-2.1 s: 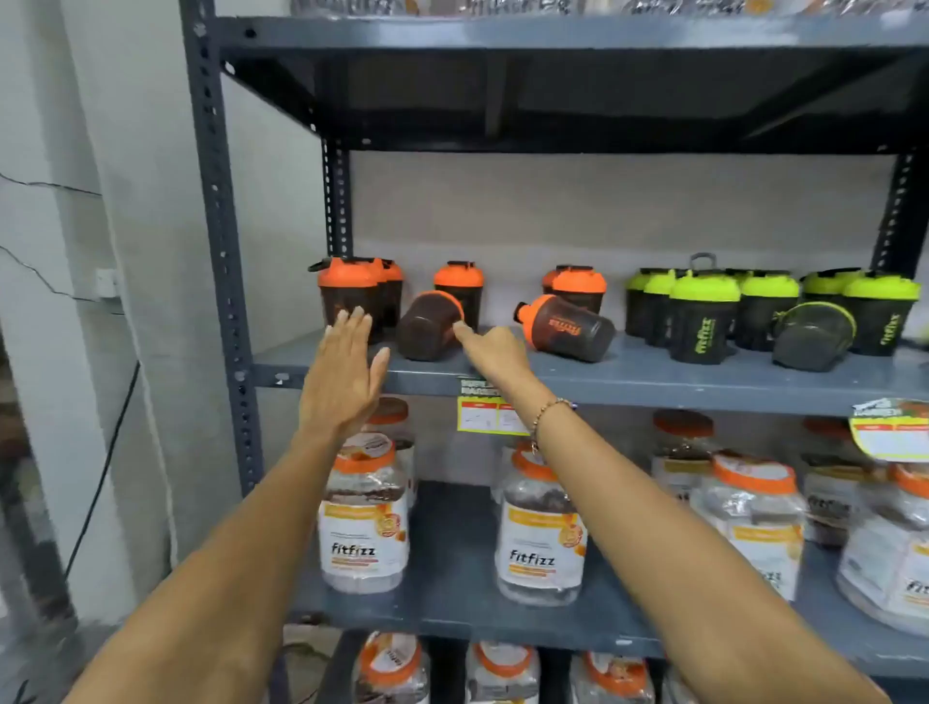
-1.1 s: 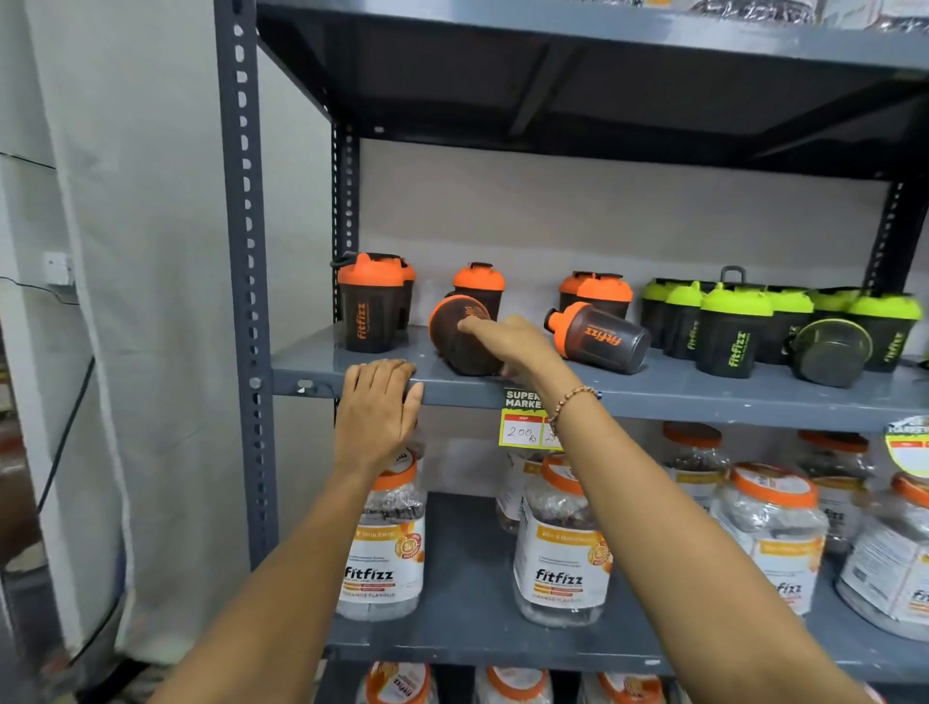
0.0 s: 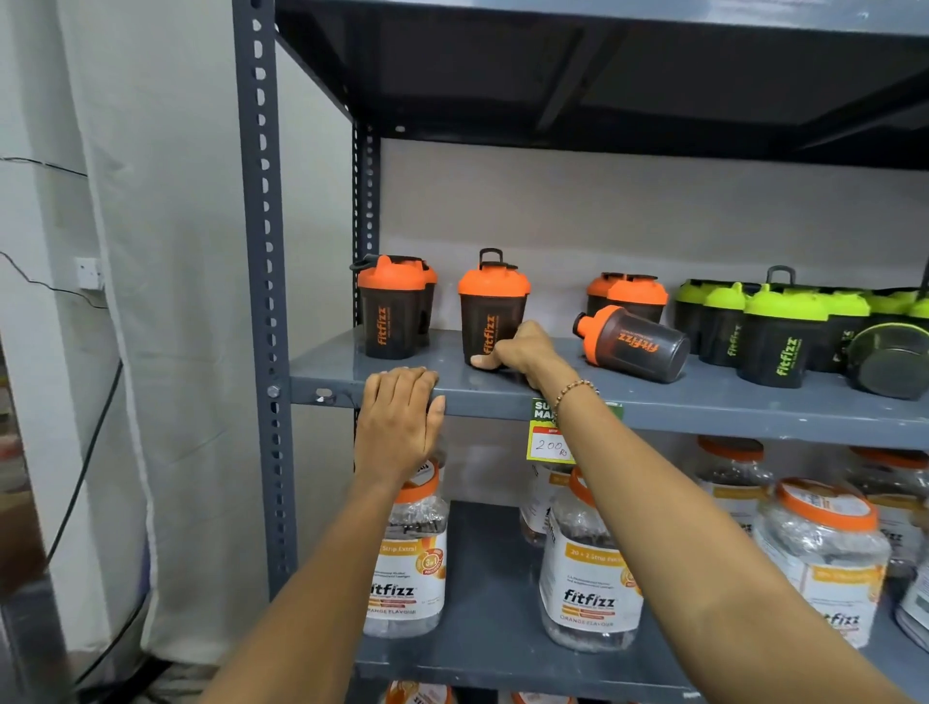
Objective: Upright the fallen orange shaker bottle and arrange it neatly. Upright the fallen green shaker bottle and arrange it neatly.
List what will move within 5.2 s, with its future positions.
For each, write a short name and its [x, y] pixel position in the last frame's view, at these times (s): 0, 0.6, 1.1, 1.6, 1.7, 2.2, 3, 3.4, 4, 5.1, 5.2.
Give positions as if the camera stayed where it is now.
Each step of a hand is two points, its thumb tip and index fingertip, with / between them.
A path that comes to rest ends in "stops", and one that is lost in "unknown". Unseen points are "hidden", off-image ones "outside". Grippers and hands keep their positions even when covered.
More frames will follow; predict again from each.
black shaker bottle with orange lid: [633, 344] [633, 344] [638, 343] [645, 333] [647, 309] [637, 317] [645, 325] stops
black shaker bottle with green lid: [890, 359] [890, 359] [890, 359] [890, 359] [890, 359] [890, 359] [890, 359] [890, 359] [878, 360] [909, 362] [908, 365]
left hand: [436, 394]/[427, 375] [468, 381]/[472, 376] [597, 405]/[580, 393] [595, 407]/[577, 389] [596, 407]/[578, 390] [597, 408]/[577, 392] [614, 403]/[594, 392] [755, 422]/[730, 409] [880, 432]/[841, 414] stops
right hand: [469, 362]/[494, 348] [568, 317]/[583, 326] [660, 337]/[684, 349] [672, 323]/[674, 336] [685, 307]/[670, 326] [630, 367]/[632, 349] [657, 367]/[673, 357] [884, 345]/[865, 329] outside outside outside

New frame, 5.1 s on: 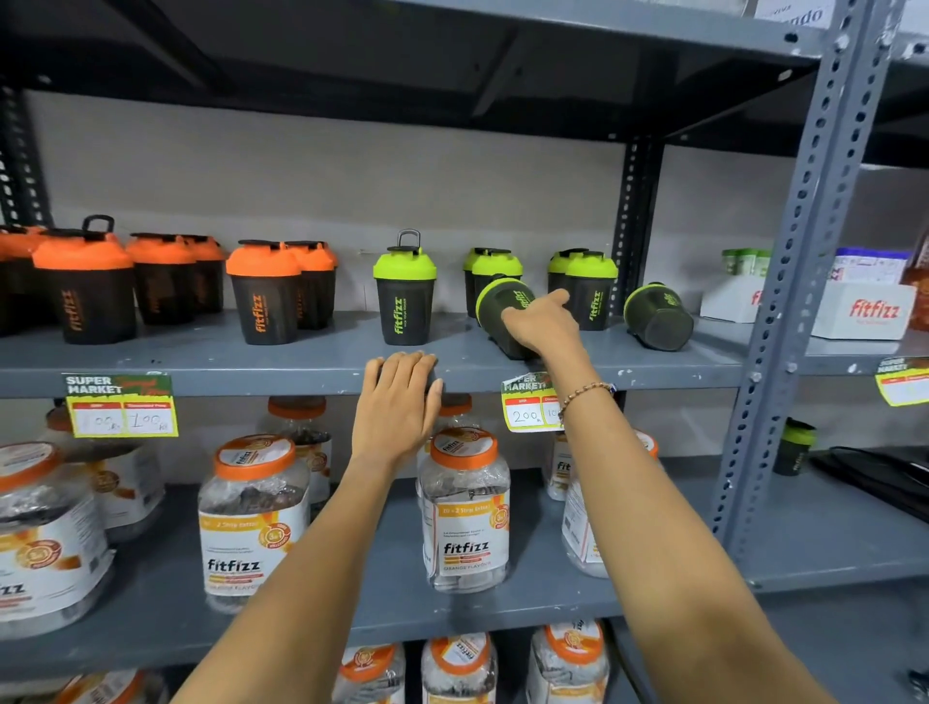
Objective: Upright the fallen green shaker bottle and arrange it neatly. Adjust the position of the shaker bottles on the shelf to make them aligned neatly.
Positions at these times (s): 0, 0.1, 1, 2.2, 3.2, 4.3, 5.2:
black shaker bottle with green lid: [509, 315] [507, 317] [501, 291] [499, 296] [499, 296] [515, 282] [509, 293]
black shaker bottle with green lid: [658, 316] [658, 316] [658, 316] hidden [643, 313] [598, 283] [601, 296]
left hand: [435, 381]/[424, 365] [434, 381]/[423, 363] [433, 380]/[424, 361] [537, 379]/[513, 363] [530, 378]/[507, 365] [529, 315]/[489, 297] [534, 335]/[488, 310]
right hand: [513, 312]/[553, 304] [501, 313]/[554, 303] [480, 335]/[507, 327] [657, 296]/[644, 288] [648, 296]/[657, 315] [586, 324]/[617, 307] [590, 327]/[636, 310]

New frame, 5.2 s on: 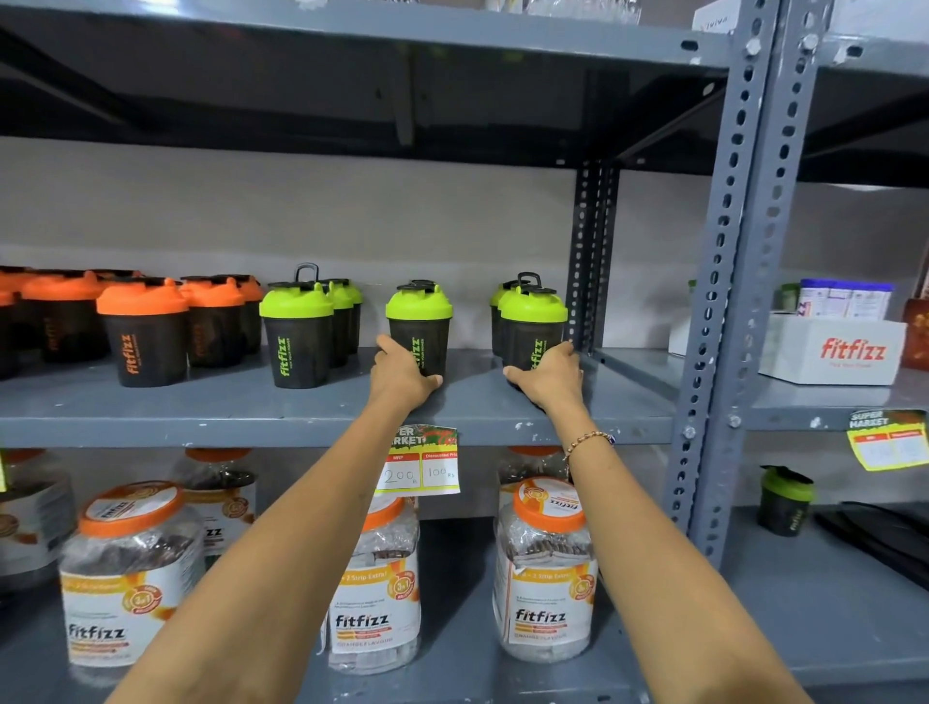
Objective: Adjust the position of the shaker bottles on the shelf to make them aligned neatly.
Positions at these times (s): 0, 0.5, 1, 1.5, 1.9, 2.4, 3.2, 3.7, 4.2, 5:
black shaker bottle with orange lid and raised loop: [67, 316] [67, 316] [67, 316] [67, 316] [67, 316] [67, 316] [67, 316] [67, 316] outside outside
black shaker bottle with orange lid: [145, 332] [145, 332] [145, 332] [145, 332] [141, 325] [171, 326] stops
left hand: [441, 377]/[393, 349] [437, 376]/[395, 351] [432, 382]/[385, 348] [248, 354]/[231, 335] [158, 369]/[69, 327] [187, 378]/[136, 348] [146, 361]/[111, 343] outside outside outside
right hand: [505, 369]/[563, 349] [503, 368]/[556, 351] [509, 376]/[561, 357] [368, 367]/[358, 362] [233, 367]/[333, 346] [273, 376]/[332, 353] [276, 358]/[317, 344] outside/[32, 345] outside/[11, 344] outside/[23, 342]

